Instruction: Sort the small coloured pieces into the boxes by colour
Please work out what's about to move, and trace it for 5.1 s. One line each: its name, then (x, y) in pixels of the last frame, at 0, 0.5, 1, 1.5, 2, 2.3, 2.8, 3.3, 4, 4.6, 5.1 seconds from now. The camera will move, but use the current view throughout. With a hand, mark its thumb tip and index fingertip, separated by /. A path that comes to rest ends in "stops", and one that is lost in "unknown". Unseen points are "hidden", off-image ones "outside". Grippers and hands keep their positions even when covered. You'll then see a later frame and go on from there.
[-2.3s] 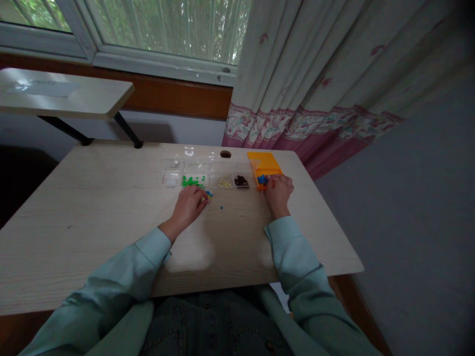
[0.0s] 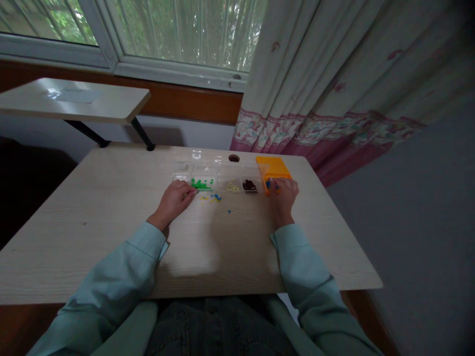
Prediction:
small blue piece: hidden hidden hidden hidden hidden hidden hidden hidden (212, 197) (214, 203) (266, 182)
left hand: (196, 192)/(197, 193) (202, 198)/(205, 197) (202, 199)/(205, 197) (202, 200)/(205, 197) (203, 199)/(206, 197) (201, 199)/(203, 198) (200, 200)/(202, 197) (201, 199)/(201, 199) (212, 197)/(208, 202) (215, 200)/(210, 208) (206, 194)/(205, 200)
right hand: (273, 181)/(271, 181) (256, 184)/(255, 185) (255, 185)/(253, 185) (255, 185)/(253, 185) (255, 185)/(253, 186) (255, 185)/(253, 186) (255, 186)/(252, 185) (255, 186)/(253, 185) (224, 202)/(219, 197) (218, 206)/(215, 205) (264, 182)/(262, 183)

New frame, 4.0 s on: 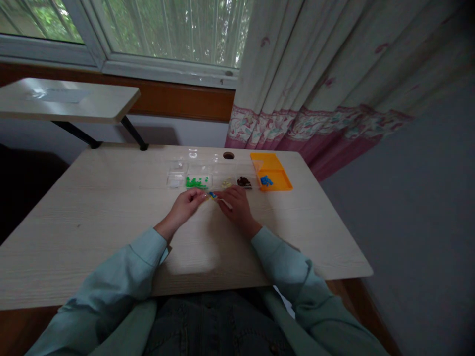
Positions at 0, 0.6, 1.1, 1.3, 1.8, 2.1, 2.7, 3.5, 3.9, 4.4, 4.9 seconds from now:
small blue piece: (206, 195) (209, 200) (260, 178) (270, 181) (270, 179) hidden hidden hidden hidden hidden hidden
right hand: (219, 200)/(214, 194) (213, 204)/(209, 202) (258, 179)/(256, 179) (274, 178)/(272, 180) (273, 179)/(270, 178) (264, 179)/(261, 178) (245, 184)/(242, 182) (244, 185)/(241, 183) (244, 185)/(241, 183) (244, 185)/(241, 182) (240, 187)/(237, 185)

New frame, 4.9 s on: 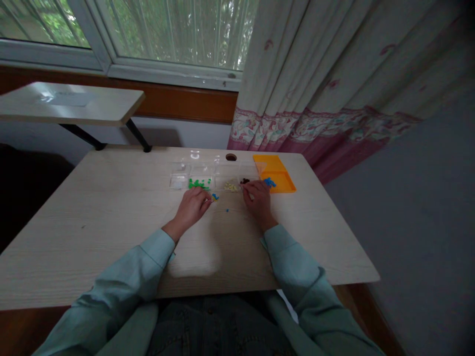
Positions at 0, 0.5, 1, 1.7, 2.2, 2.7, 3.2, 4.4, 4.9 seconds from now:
small blue piece: (214, 195) (214, 198) (215, 198) (274, 183) hidden hidden hidden hidden hidden
left hand: (212, 200)/(210, 201) (213, 197)/(213, 203) (214, 198)/(214, 206) (210, 195)/(212, 197) (209, 197)/(213, 193) (210, 202)/(213, 198) (212, 203)/(213, 200) (213, 212)/(210, 207) (213, 207)/(211, 208)
right hand: (242, 189)/(239, 187) (218, 204)/(214, 199) (219, 203)/(217, 202) (278, 180)/(275, 182) (273, 179)/(270, 180) (260, 182)/(257, 183) (251, 185)/(248, 185) (233, 198)/(230, 199) (224, 206)/(222, 205)

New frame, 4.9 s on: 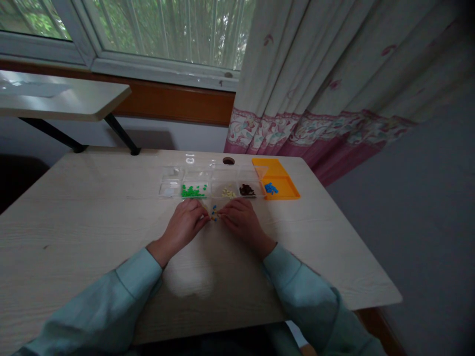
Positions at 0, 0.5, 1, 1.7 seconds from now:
small blue piece: (209, 217) (216, 216) (258, 187) (260, 182)
left hand: (208, 217)/(206, 218) (215, 214)/(210, 221) (211, 210)/(215, 208) (208, 211)/(212, 207)
right hand: (222, 216)/(218, 214) (217, 218)/(217, 216) (259, 188)/(260, 187) (263, 183)/(260, 184)

